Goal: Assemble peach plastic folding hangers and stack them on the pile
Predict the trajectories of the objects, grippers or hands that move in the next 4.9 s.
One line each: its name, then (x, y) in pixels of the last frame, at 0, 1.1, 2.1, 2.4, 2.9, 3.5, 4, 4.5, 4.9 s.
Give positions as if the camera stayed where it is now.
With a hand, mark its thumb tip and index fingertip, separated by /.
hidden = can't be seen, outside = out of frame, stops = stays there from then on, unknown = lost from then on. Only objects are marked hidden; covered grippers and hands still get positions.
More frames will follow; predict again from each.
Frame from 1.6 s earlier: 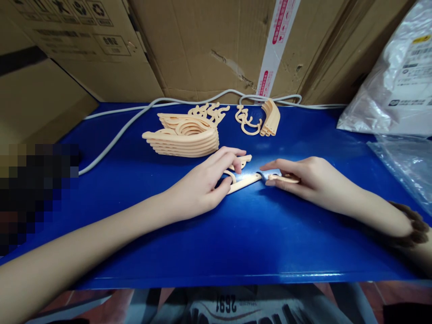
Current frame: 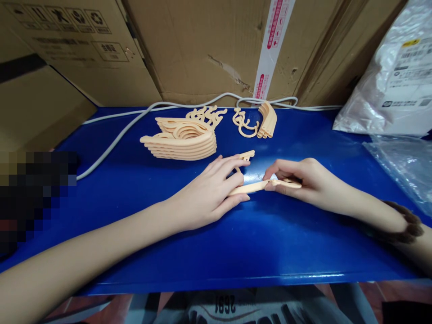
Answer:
left hand: (246, 197)/(242, 193) (245, 186)/(240, 187) (244, 189)/(237, 193) (245, 191)/(238, 191) (245, 193)/(239, 191) (245, 192)/(241, 189) (245, 194)/(245, 187) stops
right hand: (268, 189)/(266, 184) (269, 175)/(283, 185) (268, 177)/(283, 187) (269, 180)/(282, 188) (271, 181)/(283, 184) (271, 182)/(284, 186) (271, 184)/(283, 183) (271, 185)/(285, 184) (270, 189)/(287, 188)

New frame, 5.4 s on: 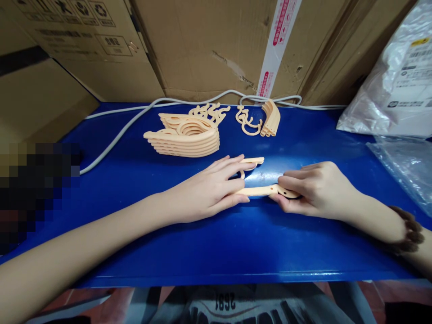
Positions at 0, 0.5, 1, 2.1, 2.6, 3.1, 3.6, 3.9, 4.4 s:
peach plastic folding hanger: (246, 182) (247, 184) (245, 200) (248, 186) (246, 186) (243, 183) (242, 181) (241, 181) (239, 182)
left hand: (246, 200)/(241, 199) (245, 202)/(243, 202) (242, 191)/(250, 195) (243, 181)/(248, 169) (242, 183)/(247, 169) (244, 188)/(252, 168) (246, 190)/(253, 171) (246, 188)/(254, 171) (232, 170)/(250, 174)
right hand: (272, 194)/(293, 196) (272, 198)/(291, 202) (275, 245)/(297, 228) (270, 213)/(272, 184) (265, 210)/(258, 196) (265, 201)/(256, 189) (263, 195)/(256, 183) (264, 190)/(253, 181) (265, 188)/(254, 170)

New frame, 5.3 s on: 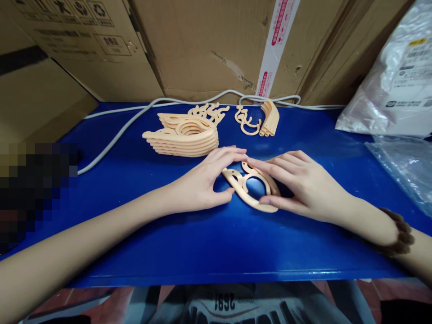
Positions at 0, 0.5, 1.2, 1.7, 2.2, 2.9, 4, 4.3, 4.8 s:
peach plastic folding hanger: (251, 186) (252, 183) (252, 182) (206, 97) (182, 118) (185, 124) stops
left hand: (234, 189)/(251, 162) (248, 210)/(252, 158) (243, 198)/(254, 154) (196, 137)/(191, 49) (166, 133)/(172, 100) (173, 138)/(177, 107) (176, 135)/(182, 107) (177, 135)/(182, 107) (176, 147)/(182, 95)
right hand: (260, 203)/(247, 162) (260, 211)/(249, 164) (260, 209)/(252, 161) (272, 189)/(257, 157) (264, 196)/(252, 168) (264, 196)/(251, 168) unknown

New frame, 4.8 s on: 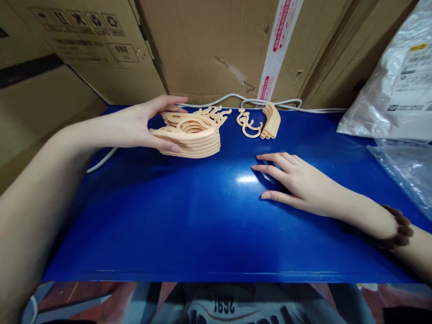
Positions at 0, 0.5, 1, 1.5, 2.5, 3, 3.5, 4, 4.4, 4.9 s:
left hand: (179, 149)/(186, 99) (182, 146)/(186, 100) (182, 145)/(186, 101) (182, 146)/(187, 103) (188, 143)/(192, 95) (207, 143)/(219, 107) (210, 144)/(222, 110) (206, 145)/(217, 108) (207, 144)/(217, 108) (210, 144)/(218, 108)

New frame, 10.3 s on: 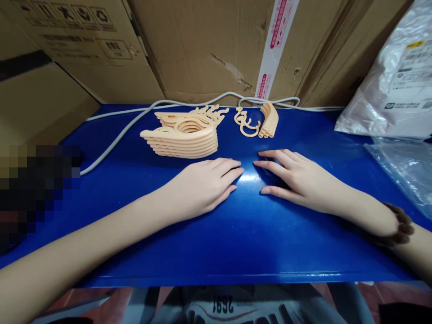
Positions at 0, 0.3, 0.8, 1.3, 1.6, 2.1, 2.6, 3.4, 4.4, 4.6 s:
peach plastic hanger hook: (248, 130) (248, 130) (248, 130) (248, 130) (248, 130) (248, 130) (248, 130) (248, 130) (243, 164) (247, 171)
left hand: (237, 185)/(243, 172) (154, 81)/(163, 71) (169, 118)/(168, 101) (171, 122)/(167, 106) (168, 122)/(166, 101) (166, 116)/(168, 102) (184, 121)/(200, 110) (237, 193)/(245, 169) (237, 192)/(246, 170) (236, 192)/(247, 176)
right hand: (262, 192)/(253, 164) (263, 192)/(253, 164) (262, 191)/(253, 163) (262, 191)/(254, 163) (263, 191)/(254, 164) (263, 192)/(254, 164) (263, 192)/(254, 164) (260, 174)/(254, 151) (264, 188)/(242, 174) (269, 170)/(254, 157)

